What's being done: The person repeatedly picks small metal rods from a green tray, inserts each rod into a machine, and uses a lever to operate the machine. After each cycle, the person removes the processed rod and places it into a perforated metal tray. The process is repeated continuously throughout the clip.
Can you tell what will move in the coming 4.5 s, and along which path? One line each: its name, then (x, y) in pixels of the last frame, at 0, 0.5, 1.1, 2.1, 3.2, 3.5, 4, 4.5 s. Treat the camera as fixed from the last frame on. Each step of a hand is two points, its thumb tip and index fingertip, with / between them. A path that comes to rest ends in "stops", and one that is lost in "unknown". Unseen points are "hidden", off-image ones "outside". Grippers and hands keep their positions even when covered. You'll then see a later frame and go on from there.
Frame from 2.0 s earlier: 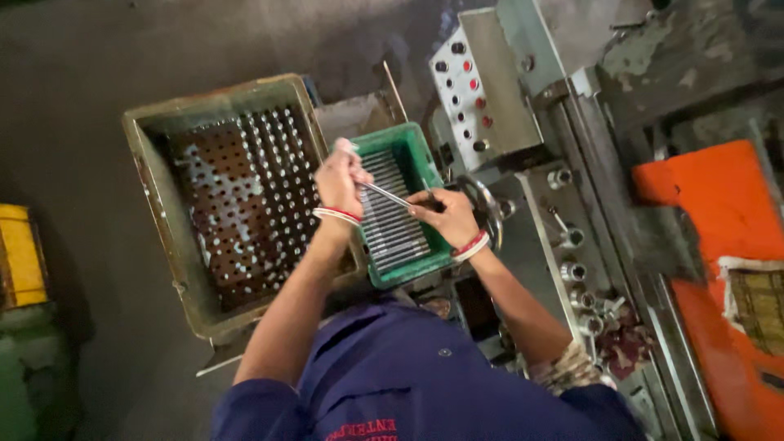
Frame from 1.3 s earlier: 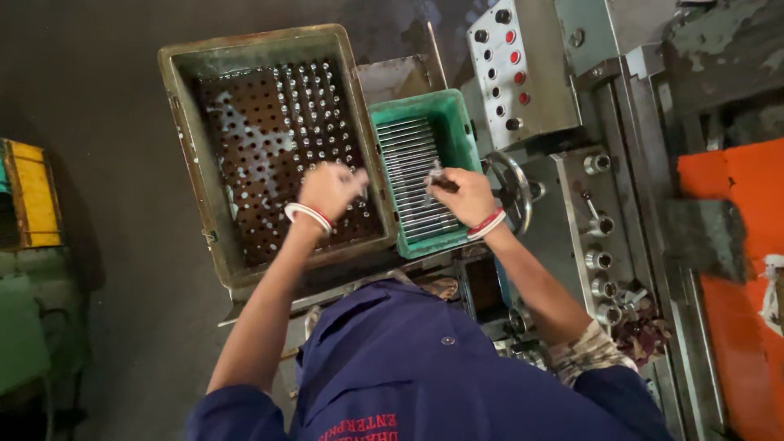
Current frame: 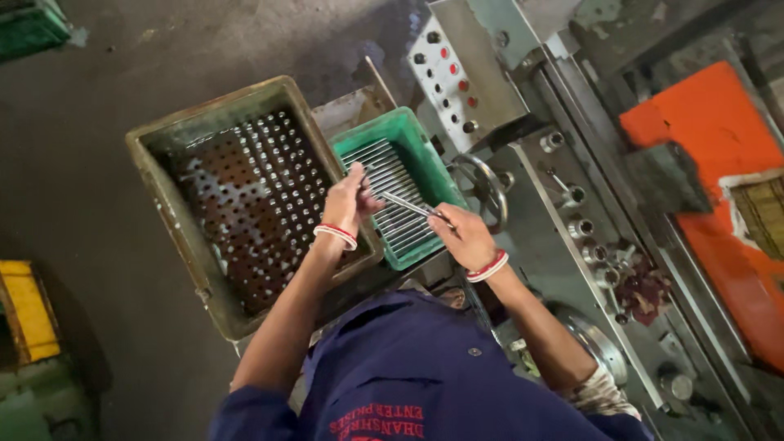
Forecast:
steel rod: (409, 206) (451, 222) (482, 215) (446, 261) (443, 222) (451, 219) outside hidden
metal clamp collar with screw: (366, 187) (434, 201) (486, 213) (491, 234) (460, 180) (462, 189) hidden hidden
small metal key wrench: hidden hidden (493, 254) (519, 247) (541, 275) hidden hidden hidden
left hand: (365, 163)/(373, 183) (435, 176)/(445, 184) (507, 213)/(498, 212) (506, 217)/(491, 236) (469, 159)/(465, 176) (475, 167)/(476, 172) outside outside
right hand: (429, 221)/(436, 223) (459, 238)/(471, 238) (485, 260)/(490, 255) (518, 258)/(523, 245) (528, 261)/(546, 288) (575, 347)/(581, 358) outside outside

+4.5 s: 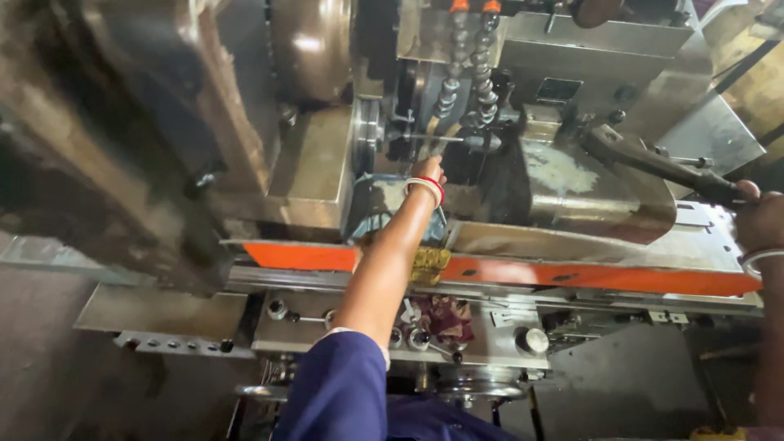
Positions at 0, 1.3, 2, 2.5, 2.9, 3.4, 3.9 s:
steel rod: hidden (447, 176) (447, 172) (450, 170) (434, 141) stops
steel rod: (436, 137) (436, 137) (436, 137) (428, 151) (425, 149) (430, 146) (440, 168)
metal clamp collar with screw: (408, 131) (408, 131) (410, 132) (412, 150) (397, 152) (399, 151) (408, 155)
left hand: (444, 136)/(446, 147) (427, 116)/(440, 126) (414, 118)/(425, 128) (423, 134)/(431, 129) (405, 122)/(406, 125) (405, 120)/(406, 120) (431, 137)/(434, 134)
right hand: (733, 177)/(741, 207) (739, 196)/(742, 215) (731, 210)/(753, 233) (718, 187)/(719, 201) (736, 178)/(729, 197) (730, 213)/(750, 222) (678, 255)/(696, 246)

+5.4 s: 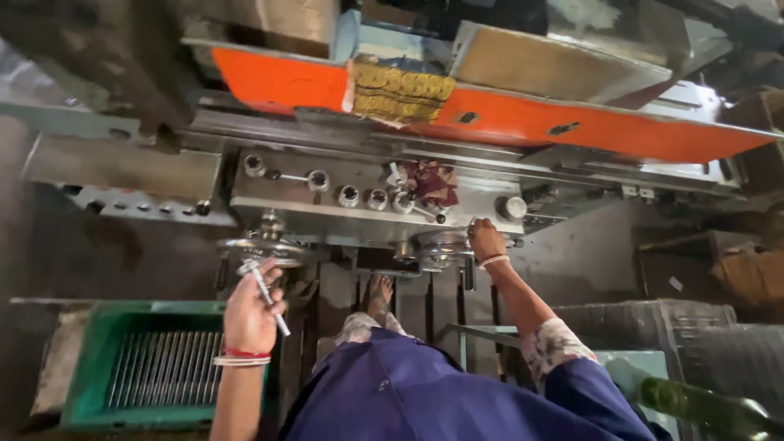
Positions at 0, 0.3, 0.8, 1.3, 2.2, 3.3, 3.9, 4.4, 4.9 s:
steel rod: (270, 300) (283, 325) (298, 362) (306, 372) (291, 356) (247, 315) (268, 306) (284, 319) (278, 324)
metal clamp collar with screw: (251, 267) (270, 287) (288, 323) (295, 331) (271, 318) (234, 279) (259, 275) (280, 286) (274, 294)
small metal key wrench: hidden hidden (309, 354) (305, 365) (316, 389) hidden hidden hidden hidden
left hand: (249, 275)/(267, 266) (266, 297)/(284, 291) (280, 335)/(308, 327) (286, 341)/(309, 337) (263, 324)/(280, 327) (251, 279)/(249, 289) (275, 275)/(275, 286) (293, 292)/(291, 301) (286, 297)/(288, 301)
right hand: (463, 228)/(470, 219) (416, 267)/(419, 257) (333, 354)/(312, 346) (338, 368)/(307, 360) (331, 374)/(295, 369) (451, 229)/(449, 216) (429, 246)/(429, 253) stops

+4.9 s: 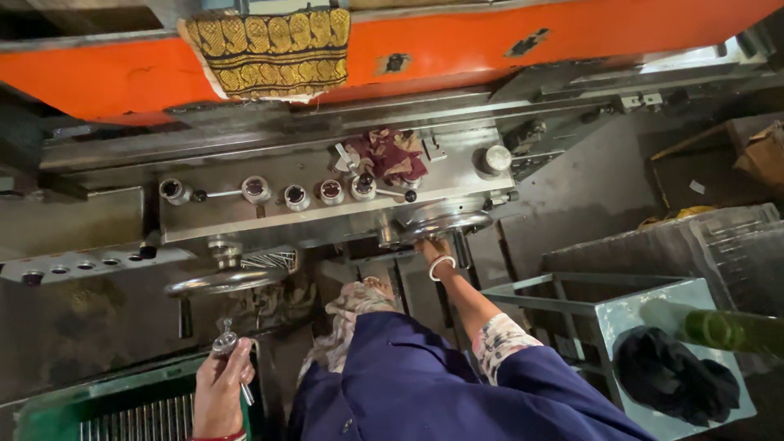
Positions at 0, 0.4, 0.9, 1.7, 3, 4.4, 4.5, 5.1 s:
steel rod: (240, 377) (226, 385) (151, 430) outside hidden hidden hidden hidden
metal clamp collar with screw: (225, 343) (209, 351) (145, 418) outside outside hidden hidden outside
left hand: (242, 343)/(246, 346) (228, 351)/(230, 355) (171, 408)/(181, 411) outside outside outside outside outside
right hand: (411, 231)/(406, 237) (405, 240)/(408, 244) (296, 250)/(280, 217) (150, 347)/(171, 342) outside/(146, 434) outside outside outside

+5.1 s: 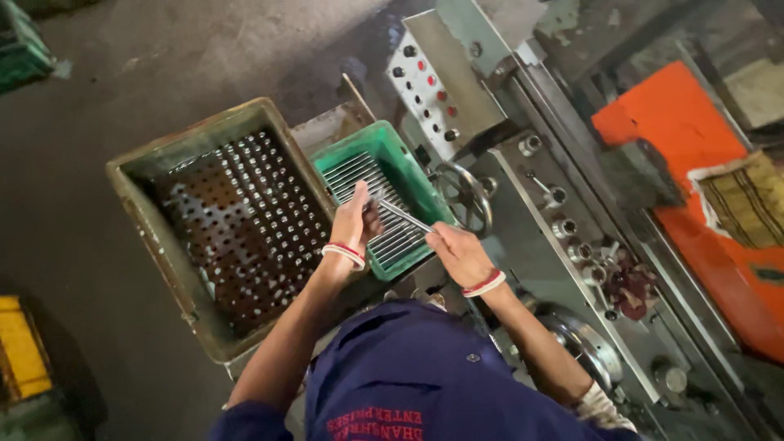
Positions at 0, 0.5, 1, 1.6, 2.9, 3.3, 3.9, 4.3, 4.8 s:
steel rod: (408, 218) (440, 230) (434, 216) (409, 268) (395, 242) (482, 185) hidden hidden hidden
metal clamp collar with screw: (371, 206) (422, 213) (435, 214) (444, 245) (392, 208) (496, 158) outside hidden hidden
small metal key wrench: hidden hidden hidden (464, 255) (526, 316) hidden hidden hidden hidden
left hand: (366, 186)/(374, 207) (422, 199)/(430, 205) (457, 212)/(447, 203) (456, 231)/(438, 250) (399, 185)/(400, 196) (509, 143)/(509, 142) outside outside outside
right hand: (427, 237)/(437, 241) (457, 250)/(466, 255) (464, 267)/(469, 269) (470, 270)/(473, 259) (517, 311)/(526, 329) (655, 391)/(652, 388) outside outside outside

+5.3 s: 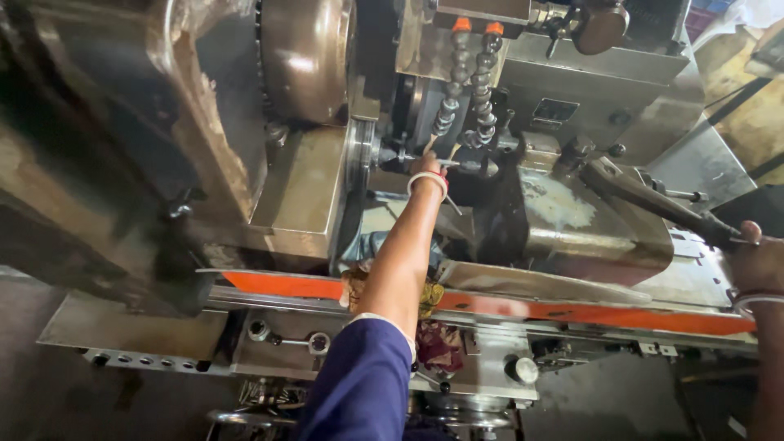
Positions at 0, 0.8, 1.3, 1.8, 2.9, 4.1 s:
steel rod: (435, 160) (435, 160) (435, 160) (435, 160) (416, 172) (420, 181)
steel rod: (448, 197) (440, 198) (441, 196) (437, 198) (426, 169) (428, 161)
metal clamp collar with screw: (402, 156) (402, 156) (402, 156) (403, 154) (386, 169) (389, 178)
left hand: (432, 133)/(438, 145) (428, 136)/(435, 157) (414, 131)/(431, 149) (406, 137)/(416, 146) (399, 144)/(403, 148) (406, 148)/(410, 143)
right hand: (737, 214)/(735, 249) (740, 218)/(733, 247) (743, 217)/(737, 241) (739, 224)/(738, 249) (713, 234)/(716, 255) (717, 258)/(727, 260)

